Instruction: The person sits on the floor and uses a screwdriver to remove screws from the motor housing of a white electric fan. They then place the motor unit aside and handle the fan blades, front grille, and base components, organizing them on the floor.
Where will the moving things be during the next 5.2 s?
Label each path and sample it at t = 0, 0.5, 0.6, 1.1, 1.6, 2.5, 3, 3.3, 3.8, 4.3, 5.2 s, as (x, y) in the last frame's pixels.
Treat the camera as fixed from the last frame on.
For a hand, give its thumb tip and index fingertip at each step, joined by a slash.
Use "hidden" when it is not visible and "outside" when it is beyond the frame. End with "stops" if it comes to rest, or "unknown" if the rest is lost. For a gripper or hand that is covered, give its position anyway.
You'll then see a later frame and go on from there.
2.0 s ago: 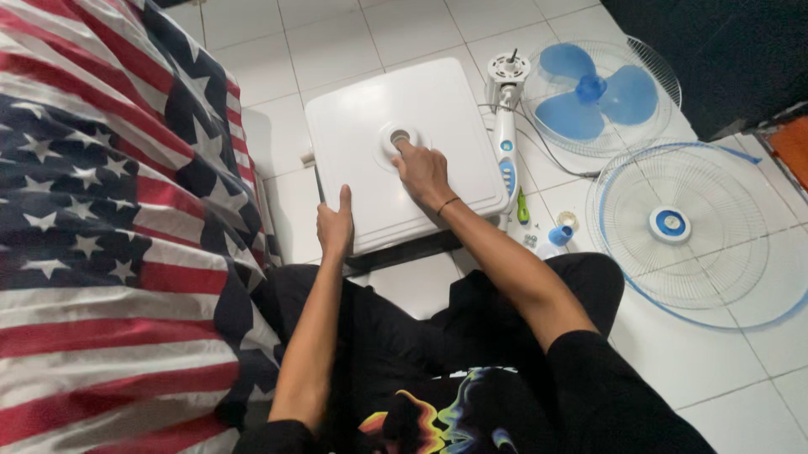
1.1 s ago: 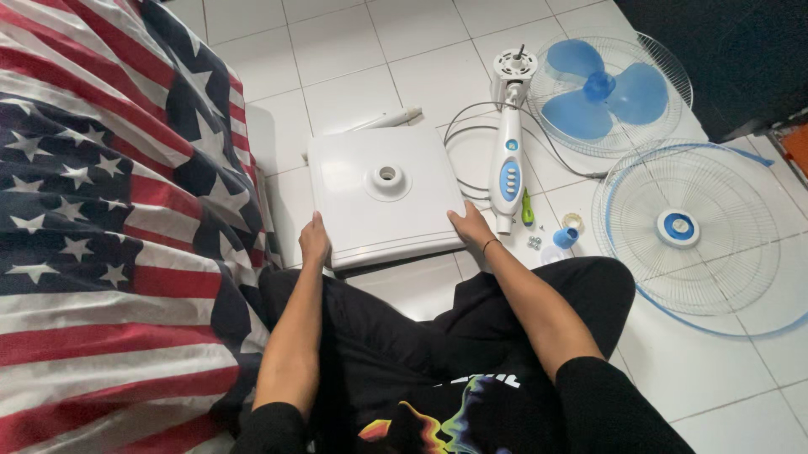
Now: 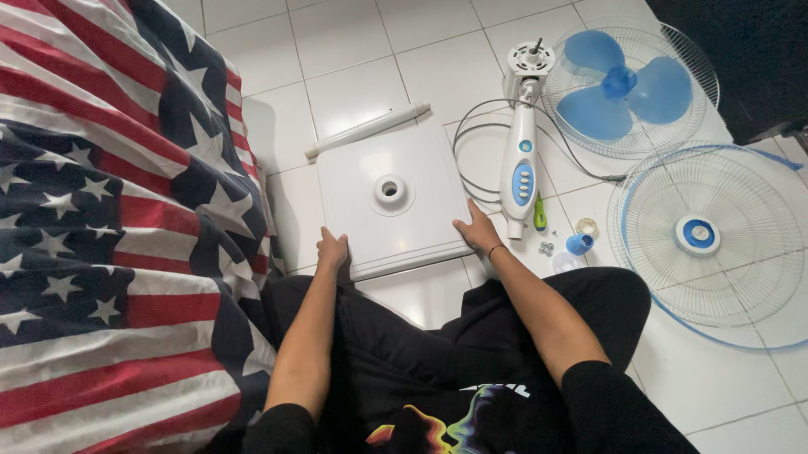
white square fan base cover: (391, 202) (393, 200) (393, 201) (393, 198) (394, 198) (391, 198) (394, 200) (397, 201) (397, 206) (398, 193) (388, 180)
left hand: (347, 233)/(319, 224) (366, 225)/(332, 201) (388, 221)/(352, 186) (383, 246)/(365, 186) (386, 247)/(366, 187) (370, 256)/(320, 220) (353, 230)/(331, 246) (355, 230)/(330, 246) (346, 221)/(313, 248) (328, 199)/(316, 223) (383, 203)/(374, 165)
right hand: (454, 222)/(472, 197) (453, 221)/(466, 190) (445, 223)/(455, 189) (430, 194)/(433, 161) (435, 207)/(440, 166) (447, 219)/(480, 205) (452, 223)/(469, 233) (459, 219)/(471, 231) (462, 215)/(471, 231) (464, 179)/(474, 197) (466, 142)/(468, 154)

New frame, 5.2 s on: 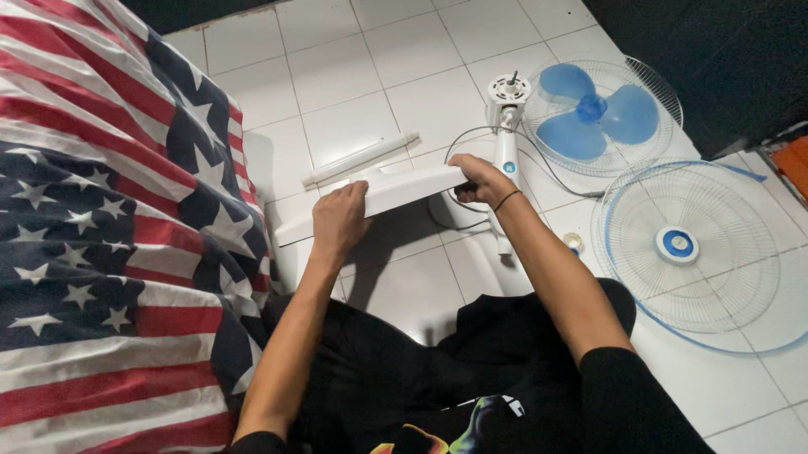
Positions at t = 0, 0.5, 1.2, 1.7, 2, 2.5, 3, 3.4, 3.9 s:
white square fan base cover: (379, 197) (363, 141) (361, 127) (363, 125) (365, 125) (375, 138) (388, 146) (383, 136) hidden
black square fan base plate: hidden (368, 172) (367, 158) (367, 153) (368, 153) (377, 178) (392, 209) (389, 209) (382, 211)
left hand: (373, 216)/(364, 181) (354, 160)/(347, 136) (369, 138)/(345, 119) (370, 137)/(348, 116) (371, 138)/(349, 119) (383, 151)/(362, 132) (394, 160)/(374, 150) (381, 149)/(358, 150) (372, 147)/(354, 152)
right hand: (451, 159)/(454, 170) (454, 218)/(452, 205) (451, 250)/(453, 217) (448, 214)/(466, 185) (436, 157)/(462, 114) (441, 143)/(444, 119) (452, 149)/(455, 130) (449, 178)/(466, 158) (452, 213)/(460, 209)

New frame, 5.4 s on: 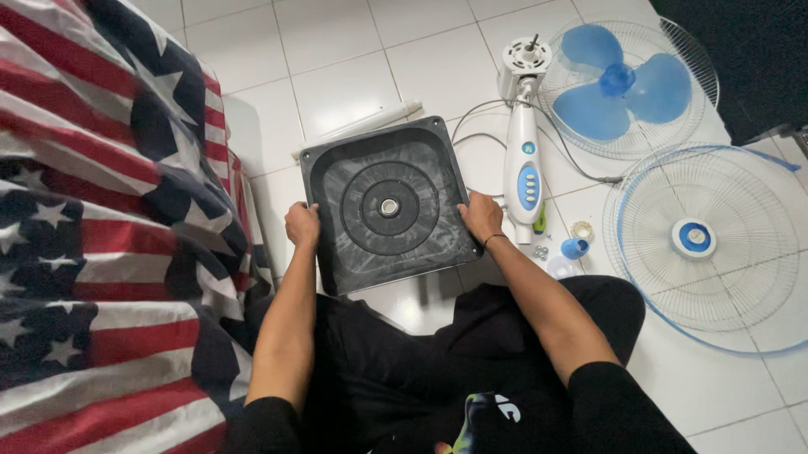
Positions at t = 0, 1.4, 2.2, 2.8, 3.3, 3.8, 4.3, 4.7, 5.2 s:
black square fan base plate: (389, 206) (387, 201) (390, 198) (394, 198) (400, 203) (406, 201) (405, 203) (399, 208) (399, 208)
green-handled screwdriver: (547, 211) (547, 211) (547, 211) (547, 211) (547, 211) (541, 204) (571, 179) (512, 227) (453, 244)
left hand: (315, 206)/(306, 208) (453, 239)/(452, 237) (453, 240)/(455, 236) (457, 254)/(453, 243) (453, 259)/(453, 246) (458, 265)/(458, 244) (461, 268)/(458, 248) (480, 241)/(487, 231) (454, 255)/(458, 259)
right hand: (458, 207)/(471, 207) (648, 242)/(648, 235) (612, 247)/(611, 245) (600, 240)/(601, 239) (567, 207)/(568, 206) (533, 217)/(542, 214) (561, 198)/(563, 204) (501, 255)/(505, 239) (558, 241)/(556, 241)

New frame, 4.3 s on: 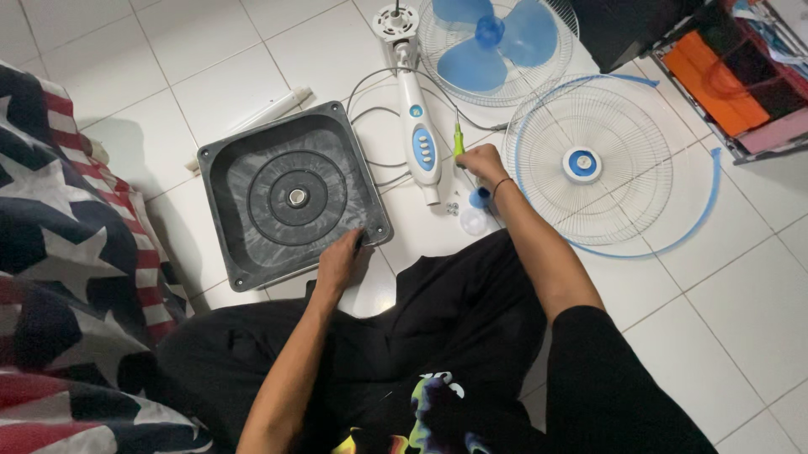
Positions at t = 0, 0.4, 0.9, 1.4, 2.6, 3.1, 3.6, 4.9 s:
green-handled screwdriver: (458, 139) (402, 196) (351, 225) (343, 226) (346, 229) (341, 230) (341, 235) (381, 257)
left hand: (368, 248)/(361, 229) (374, 217)/(383, 206) (356, 237)/(364, 239) (350, 239)/(358, 235) (365, 236)/(374, 227) (364, 242)/(368, 232) (363, 240)/(363, 234) (339, 231)/(338, 228)
right hand: (457, 159)/(462, 164) (402, 226)/(404, 210) (463, 201)/(462, 202) (454, 212)/(458, 212) (383, 229)/(378, 232) (377, 234)/(373, 234) (374, 228)/(373, 220) (379, 268)/(380, 254)

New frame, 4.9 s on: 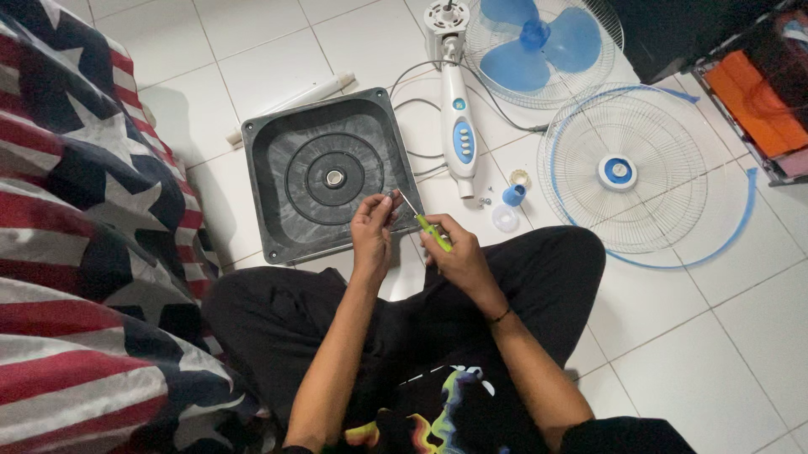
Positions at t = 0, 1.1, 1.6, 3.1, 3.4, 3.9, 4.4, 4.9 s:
green-handled screwdriver: (428, 228) (429, 198) (442, 201) (475, 206) (464, 212) (434, 225) (437, 236) (438, 234)
small silver screw: hidden hidden hidden hidden (397, 205) (416, 226) (389, 207) (387, 202)
left hand: (385, 202)/(385, 200) (403, 209)/(405, 203) (415, 213)/(420, 202) (413, 214)/(405, 206) (400, 206)/(398, 199) (415, 231)/(414, 225) (388, 209)/(393, 207) (387, 203)/(391, 202)
right hand: (424, 240)/(425, 227) (413, 207)/(415, 206) (432, 212)/(432, 214) (460, 205)/(461, 206) (451, 210)/(452, 213) (423, 226)/(421, 228) (438, 248)/(438, 228) (438, 244)/(438, 225)

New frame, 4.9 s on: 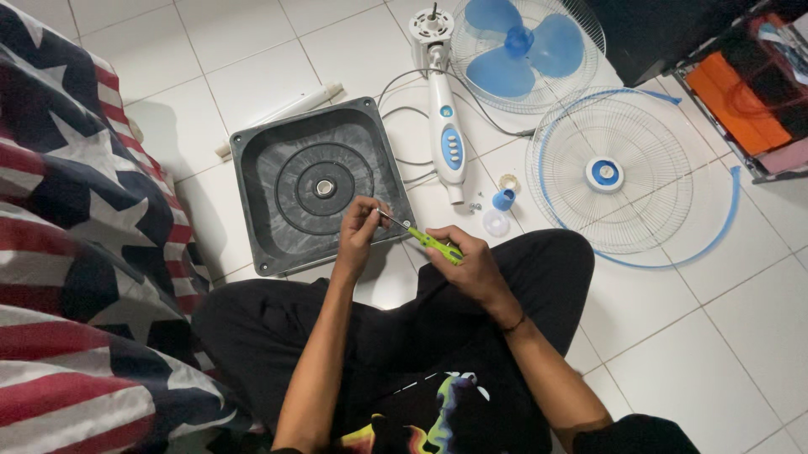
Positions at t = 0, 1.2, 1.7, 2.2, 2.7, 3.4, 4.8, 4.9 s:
small silver screw: (377, 211) (384, 208) (385, 211) (392, 218) (403, 217) hidden hidden hidden
left hand: (378, 211)/(381, 210) (379, 207)/(383, 207) (379, 211)/(382, 210) (392, 219)/(391, 216) (399, 219)/(407, 224) (414, 228)/(419, 226) stops
right hand: (428, 250)/(428, 231) (433, 244)/(431, 228) (434, 245)/(433, 231) (445, 242)/(441, 240) (437, 242)/(439, 229) (439, 245)/(439, 233) (438, 238)/(435, 228) (437, 238)/(435, 228)

